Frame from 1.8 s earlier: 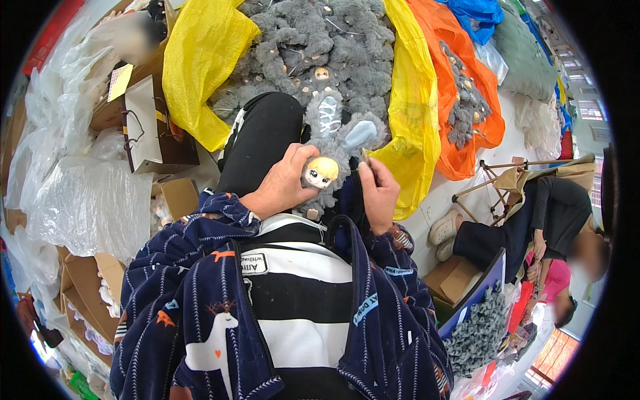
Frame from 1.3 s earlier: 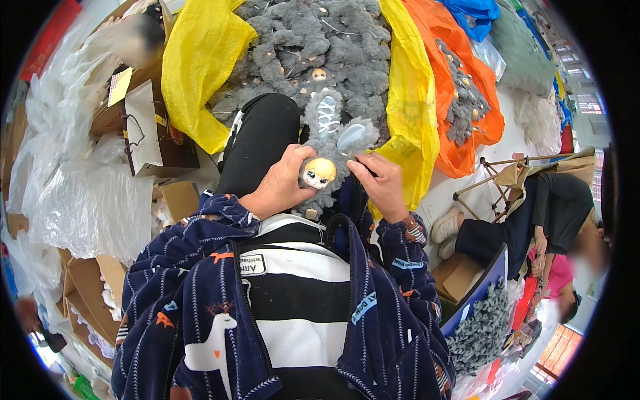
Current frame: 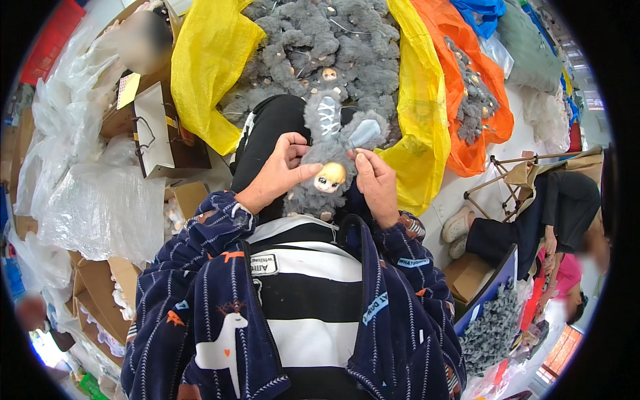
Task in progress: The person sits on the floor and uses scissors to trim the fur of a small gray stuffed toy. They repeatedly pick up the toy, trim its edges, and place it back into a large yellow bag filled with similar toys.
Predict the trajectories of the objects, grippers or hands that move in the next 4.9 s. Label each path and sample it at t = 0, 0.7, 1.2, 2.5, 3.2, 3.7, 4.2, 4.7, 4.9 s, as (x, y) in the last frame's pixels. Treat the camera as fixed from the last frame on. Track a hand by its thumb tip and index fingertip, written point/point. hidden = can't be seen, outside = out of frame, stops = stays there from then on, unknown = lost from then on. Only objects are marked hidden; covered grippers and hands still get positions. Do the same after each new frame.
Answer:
gray plush bunny doll: (329, 166) (312, 164) stops
small thread scissors: (354, 153) (340, 178) (340, 177) (340, 172) (340, 170) (341, 175) (339, 151) (336, 174) (340, 175)
left hand: (322, 172)/(311, 143) (311, 155)/(315, 146) (309, 154)/(315, 145) (310, 153)/(313, 144) (311, 153)/(314, 143) (310, 151)/(314, 141) (307, 151)/(317, 144) (304, 147)/(318, 145) (304, 147)/(318, 145)
right hand: (356, 159)/(349, 155) (334, 184)/(340, 169) (335, 182)/(339, 168) (335, 181)/(338, 168) (336, 181)/(338, 169) (333, 177)/(338, 163) (335, 159)/(337, 147) (333, 181)/(339, 163) (333, 181)/(339, 163)

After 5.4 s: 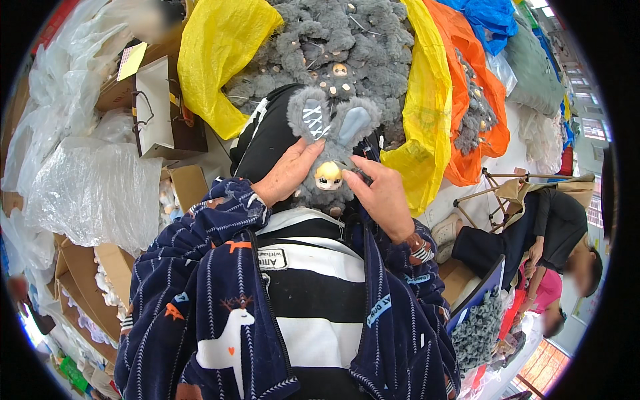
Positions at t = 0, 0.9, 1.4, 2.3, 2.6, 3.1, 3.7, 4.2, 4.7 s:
small thread scissors: (355, 172) (347, 170) (336, 173) (353, 168) (355, 168) (351, 167) (354, 166) (356, 168) (348, 165)
right hand: (348, 177)/(352, 162) (341, 177)/(349, 158) (331, 179)/(336, 158) (349, 179)/(356, 162) (350, 178)/(356, 164) (347, 173)/(353, 159) (349, 178)/(355, 163) (349, 177)/(355, 165) (346, 173)/(350, 157)

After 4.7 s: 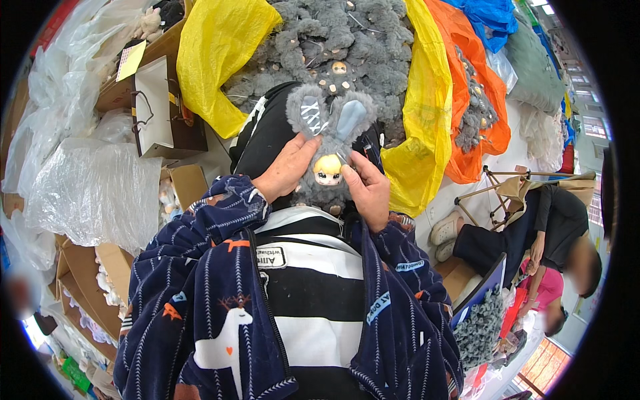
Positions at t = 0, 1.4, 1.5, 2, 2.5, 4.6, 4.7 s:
gray plush bunny doll: (328, 155) (335, 155) (340, 154) (338, 143) (349, 135) hidden hidden
small thread scissors: (347, 163) (385, 149) (372, 163) (356, 182) (350, 187) (456, 121) (462, 119)
left hand: (320, 138)/(328, 136) (327, 148)/(334, 141) (334, 174)/(339, 153) (329, 178)/(336, 161) (326, 163)/(327, 148) (328, 124)/(331, 106) (327, 115)/(328, 91)
right hand: (345, 171)/(349, 155) (374, 155)/(376, 147) (362, 164)/(361, 159) (347, 183)/(353, 174) (341, 192)/(346, 177) (435, 119)/(433, 111) (443, 118)/(440, 108)

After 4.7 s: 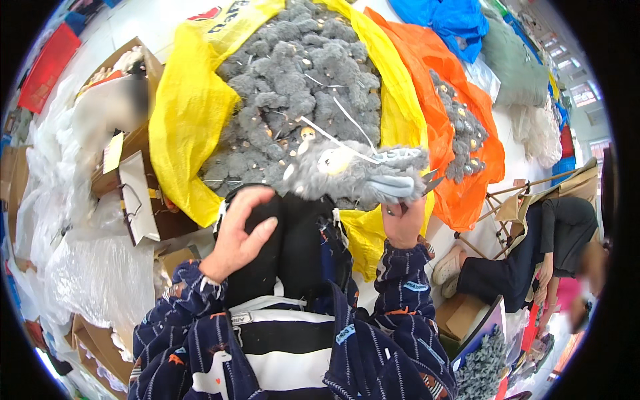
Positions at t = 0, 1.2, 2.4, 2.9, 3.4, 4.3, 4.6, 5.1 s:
gray plush bunny doll: (347, 171) (303, 250) (278, 222) (269, 213) (252, 231) (455, 138) hidden hidden
small thread scissors: (428, 183) hidden (326, 269) (328, 257) (332, 256) (441, 204) (368, 187) (371, 198)
left hand: (272, 222)/(270, 197) (288, 280)/(298, 262) (278, 255)/(283, 233) (279, 252)/(278, 225) (249, 235)/(260, 218) (250, 226)/(274, 212) (233, 229)/(265, 220) (236, 223)/(268, 221)
right hand: (405, 188)/(402, 176) (328, 223)/(322, 213) (306, 278)/(310, 263) (306, 259)/(313, 254) (305, 265)/(319, 240) (447, 188)/(437, 179) (353, 190)/(354, 191) (347, 194)/(350, 194)

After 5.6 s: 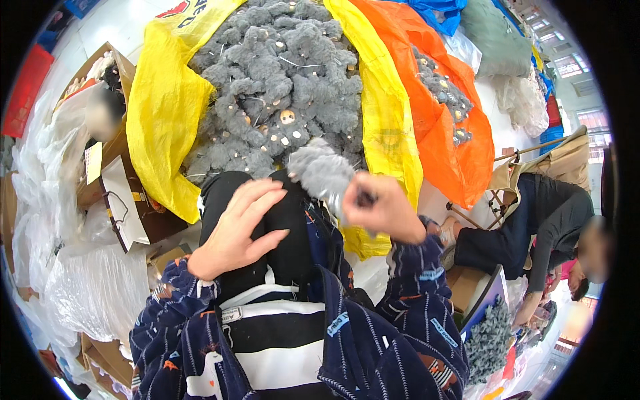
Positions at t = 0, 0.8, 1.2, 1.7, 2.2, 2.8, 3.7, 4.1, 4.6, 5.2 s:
gray plush bunny doll: (326, 174) (276, 245) (278, 236) (272, 225) (276, 216) (264, 207) (259, 207) (267, 208) (269, 210) (282, 212)
small thread scissors: (365, 199) (314, 216) (319, 230) (311, 260) (328, 249) (301, 282) (317, 246) (310, 250) (303, 263) (298, 260)
left hand: (281, 232)/(284, 193) (267, 275)/(277, 250) (275, 269)/(278, 249) (274, 271)/(277, 244) (279, 257)/(279, 232) (270, 244)/(275, 227) (270, 241)/(275, 225) (273, 242)/(278, 226) (277, 242)/(280, 224) (281, 250)/(284, 228)
right hand: (347, 213)/(352, 206) (287, 219)/(286, 214) (301, 236)/(305, 229) (300, 265)/(305, 253) (312, 247)/(312, 243) (295, 288)/(290, 277) (301, 249)/(307, 237) (291, 259)/(293, 255) (292, 268)/(294, 255) (287, 263)/(289, 255)

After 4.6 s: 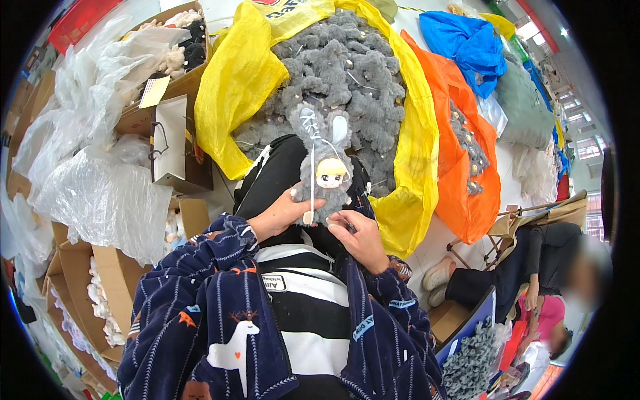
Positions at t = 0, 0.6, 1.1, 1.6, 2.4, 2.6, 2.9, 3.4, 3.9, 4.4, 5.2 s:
gray plush bunny doll: (325, 172) (335, 178) (339, 182) (316, 169) (320, 176) (318, 171) (312, 166) (314, 154) (303, 161) (310, 151) (482, 133)
small thread scissors: (341, 224) (338, 220) (326, 221) (328, 224) (331, 214) (345, 207) (320, 221) (351, 211) (352, 200) (355, 201) (455, 174)
left hand: (323, 202)/(325, 191) (322, 211)/(327, 196) (323, 214)/(327, 198) (313, 200)/(318, 183) (316, 206)/(317, 187) (317, 199)/(318, 182) (312, 192)/(314, 178) (295, 175)/(298, 147) (313, 185)/(308, 156) (315, 161)/(312, 145) (312, 157)/(325, 150)
right hand: (332, 225)/(334, 217) (330, 219)/(329, 216) (322, 223)/(323, 222) (325, 229)/(329, 209) (331, 223)/(335, 207) (337, 209)/(343, 196) (320, 223)/(326, 210) (332, 206)/(337, 200) (326, 208)/(341, 186) (327, 209)/(340, 192) (450, 161)/(450, 159)

